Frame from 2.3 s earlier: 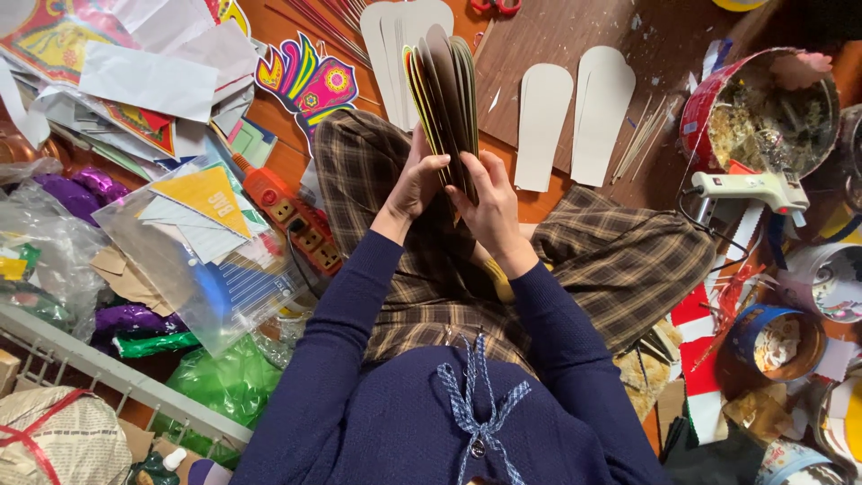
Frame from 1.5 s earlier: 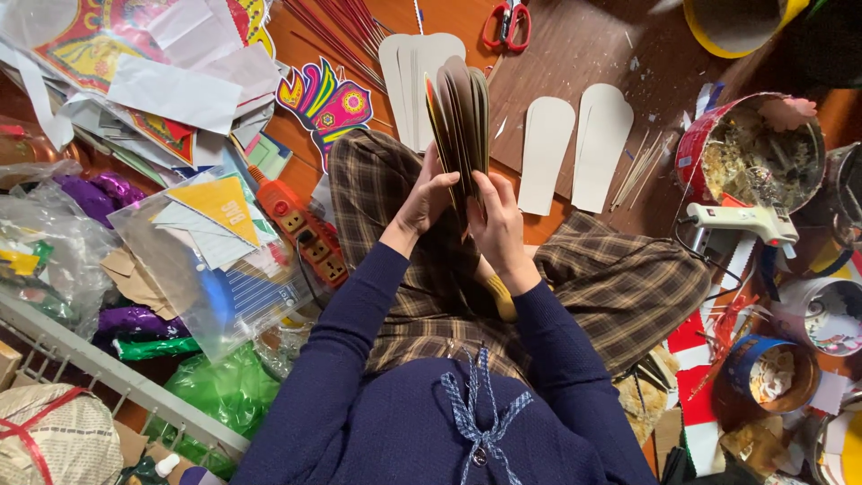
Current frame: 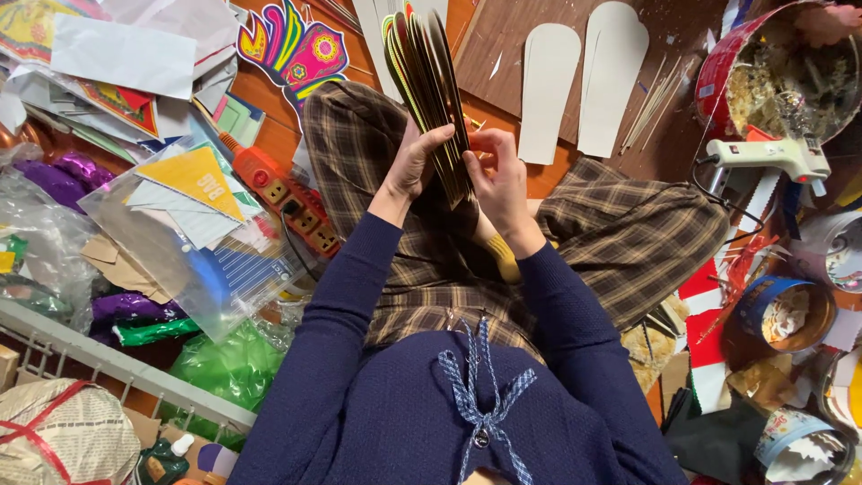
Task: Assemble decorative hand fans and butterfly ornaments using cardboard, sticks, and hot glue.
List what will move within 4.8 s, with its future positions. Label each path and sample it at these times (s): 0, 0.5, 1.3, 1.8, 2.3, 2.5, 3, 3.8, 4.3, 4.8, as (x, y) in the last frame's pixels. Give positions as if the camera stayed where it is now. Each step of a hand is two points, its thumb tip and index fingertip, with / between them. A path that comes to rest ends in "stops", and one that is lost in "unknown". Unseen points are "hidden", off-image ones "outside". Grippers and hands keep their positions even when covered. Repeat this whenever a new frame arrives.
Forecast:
thick stack of cardboard petals with glued sticks: (428, 92) (431, 93) (433, 90) (436, 91) (436, 89) (436, 90) (438, 90) (439, 87) (442, 85) (446, 86)
left hand: (458, 134)/(441, 102) (464, 132)/(441, 91) (461, 132)/(437, 92) (454, 129)/(433, 93) (459, 129)/(439, 95) (460, 129)/(439, 92) (459, 128)/(438, 91) (464, 128)/(440, 89) (462, 120)/(436, 81) (457, 119)/(429, 80)
right hand: (465, 153)/(474, 136) (466, 151)/(468, 142) (465, 153)/(476, 141) (456, 157)/(469, 135) (460, 155)/(471, 137) (469, 153)/(469, 130) (455, 158)/(468, 139) (449, 162)/(463, 140) (470, 151)/(459, 136) (456, 155)/(465, 135)

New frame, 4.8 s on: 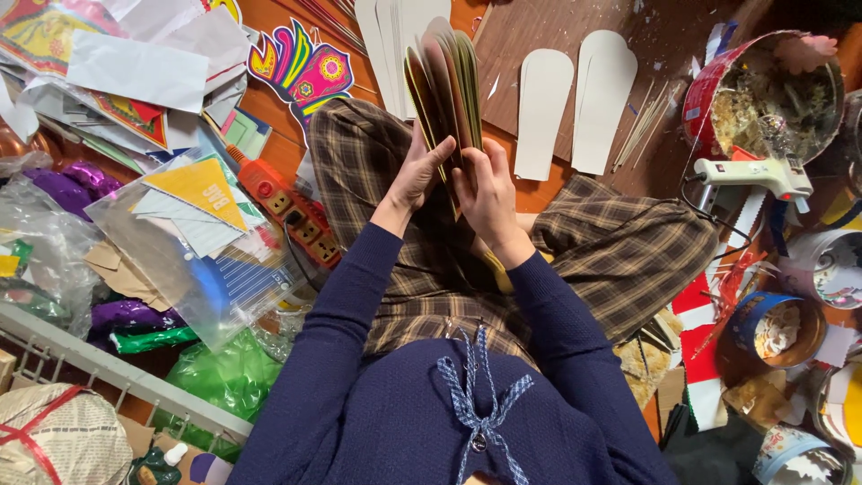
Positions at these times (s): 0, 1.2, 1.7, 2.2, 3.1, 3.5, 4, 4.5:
thick stack of cardboard petals with glued sticks: (446, 104) (246, 84) (257, 75) (275, 96) stops
thin stack of cardboard petals: (388, 47) (388, 47) (388, 47) (388, 47) (423, 33) (432, 40) (472, 100) (324, 206)
left hand: (456, 135)/(430, 99) (291, 103)/(213, 90) (301, 89)/(229, 73) (414, 55)/(414, 29) (414, 59)/(374, 11) (422, 61)/(420, 56) (477, 140)/(470, 102) (281, 183)/(309, 201)
right hand: (455, 168)/(464, 149) (480, 173)/(478, 158) (553, 156)/(568, 135) (553, 157)/(592, 116) (549, 133)/(568, 107) (551, 142)/(562, 119) (462, 162)/(474, 131) (396, 254)/(384, 221)

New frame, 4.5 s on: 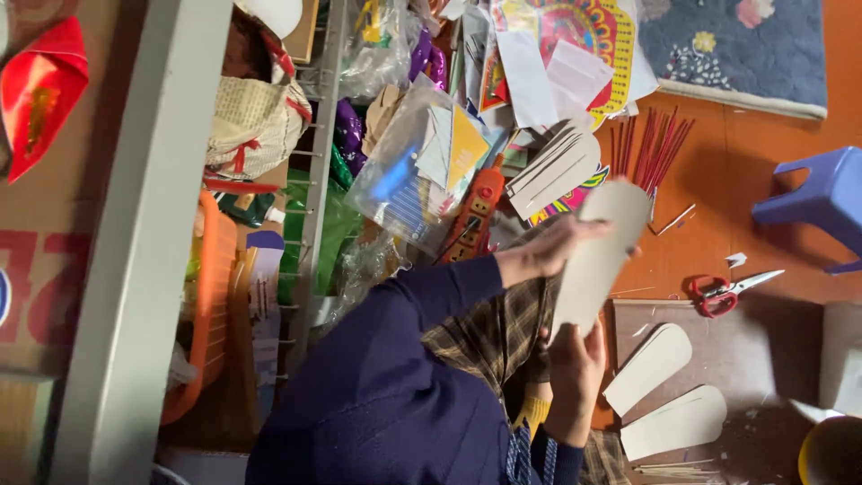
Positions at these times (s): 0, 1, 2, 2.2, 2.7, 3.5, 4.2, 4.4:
thin stack of cardboard petals: (597, 259) (235, 24) (265, 64) hidden hidden hidden hidden hidden
grey cardboard petal: (649, 366) (649, 366) (649, 366) (649, 366) (649, 366) (667, 377) (691, 363) (691, 363)
left hand: (610, 226)/(597, 247) (188, 47)/(200, 30) (624, 363)/(628, 361) (643, 363)/(651, 363) (624, 412)/(629, 408) (613, 369)/(622, 358) (614, 351)/(633, 342) (606, 347)/(626, 341)
right hand: (571, 323)/(581, 301) (592, 340)/(596, 327) (624, 370)/(651, 352) (640, 385)/(664, 370) (643, 433)/(647, 421) (629, 388)/(645, 389) outside outside

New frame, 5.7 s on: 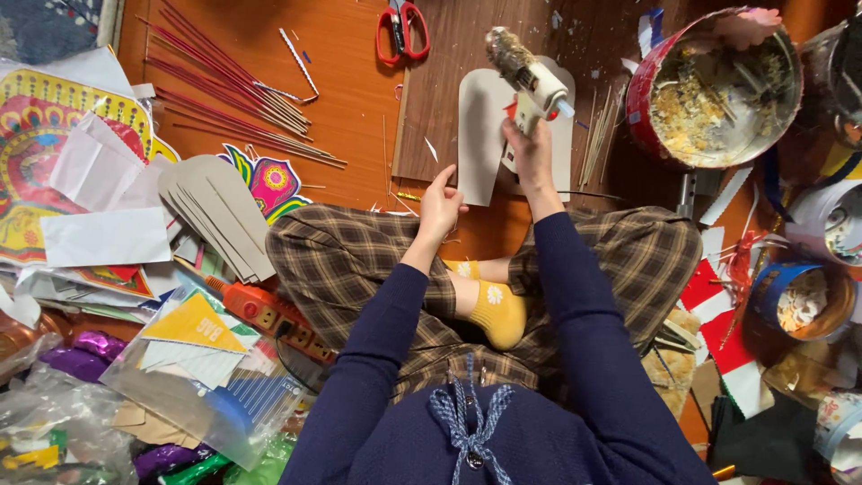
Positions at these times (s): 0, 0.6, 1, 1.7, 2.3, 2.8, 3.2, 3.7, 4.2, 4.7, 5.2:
white hot glue gun: (532, 84) (530, 87) (514, 99) (510, 107) (516, 171) (515, 103) (513, 93) (645, 134) (746, 165) (732, 163) (732, 163)
thin bamboo stick: (384, 141) (384, 141) (384, 141) (384, 141) (384, 141) (384, 141) (384, 141) (384, 141) (384, 141) (376, 141) (407, 140)
left hand: (457, 196)/(451, 165) (455, 194)/(453, 166) (451, 185)/(452, 162) (449, 185)/(453, 164) (448, 186)/(452, 163) (448, 188)/(452, 166) (444, 187)/(449, 163) (447, 187)/(451, 164) (373, 152)/(370, 156) (370, 155)/(368, 156) (370, 154)/(376, 152)
right hand: (501, 117)/(508, 103) (493, 120)/(500, 111) (495, 133)/(496, 138) (498, 142)/(503, 152) (503, 194)/(510, 206) (497, 134)/(493, 147) (498, 119)/(499, 141) (634, 137)/(600, 155) (744, 150)/(730, 153) (756, 186)/(806, 193) (469, 191)/(463, 186)

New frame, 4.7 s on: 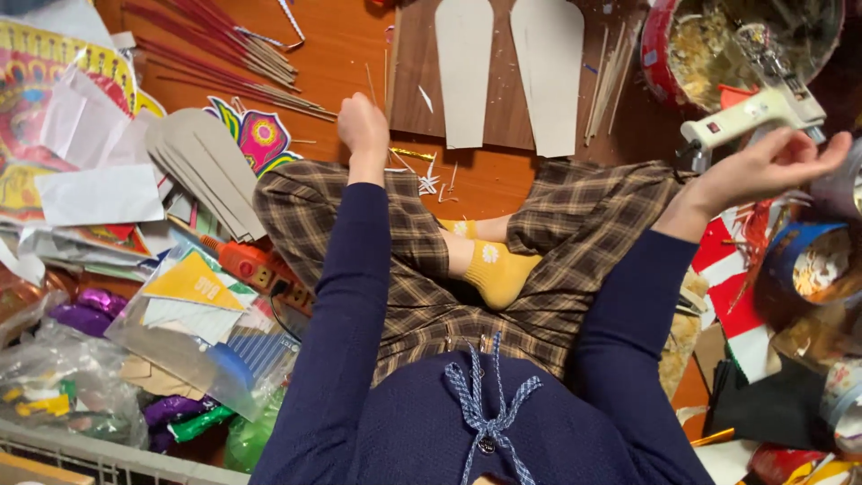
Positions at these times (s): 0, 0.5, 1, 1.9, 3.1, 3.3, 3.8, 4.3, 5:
grey cardboard petal: (465, 70) (465, 70) (465, 70) (465, 70) (465, 70) (465, 70) (465, 70) (482, 69) (375, 26)
thin bamboo stick: (372, 92) (404, 89) (443, 85) (464, 55) (467, 58) (467, 59) (469, 64) (482, 61) (372, 19)
left hand: (365, 107)/(364, 108) (362, 104)/(370, 101) (448, 93)/(446, 89) (455, 104)/(459, 79) (458, 95)/(472, 75) (459, 97)/(474, 74) (434, 106)/(438, 94) (457, 121)/(459, 127) (375, 89)/(377, 83)
right hand: (795, 133)/(854, 139) (469, 142)/(462, 137) (446, 130)/(446, 124) (464, 98)/(465, 76) (482, 129)/(468, 117) (471, 138)/(466, 116) (486, 130)/(493, 108) (504, 127)/(519, 102) (558, 123)/(557, 124)

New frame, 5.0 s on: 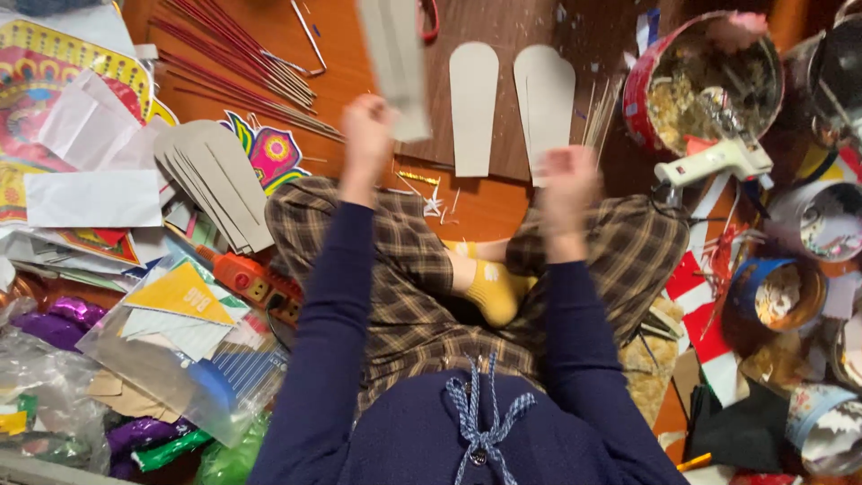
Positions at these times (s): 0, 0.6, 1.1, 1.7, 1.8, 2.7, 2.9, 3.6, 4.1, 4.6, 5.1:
grey cardboard petal: (395, 61) (329, 74) (334, 87) stops
white hot glue gun: (725, 158) (710, 149) (706, 120) (518, 71) (519, 69) (531, 153) (531, 162) (685, 147) (672, 153) stops
thin bamboo stick: (393, 54) (327, 70) (334, 83) stops
thin bamboo stick: hidden hidden hidden hidden hidden hidden hidden hidden (413, 159) (471, 144) (471, 99)
left hand: (392, 114)/(394, 109) (347, 119)/(350, 111) (432, 164)/(450, 142) (434, 153)/(447, 147) (434, 151)/(448, 148) (429, 167)/(450, 145) (429, 168)/(451, 144) (380, 165)/(383, 159) (399, 155)/(403, 155) (465, 148)/(467, 141) (459, 139)/(465, 122)
right hand: (558, 154)/(557, 154) (705, 132)/(698, 142) (660, 120)/(654, 109) (497, 104)/(499, 107) (497, 101)/(499, 108) (514, 183)/(516, 180) (515, 193)/(522, 190) (687, 138)/(672, 133) (519, 166)/(520, 160) (476, 163)/(478, 141) (485, 143)/(481, 120)

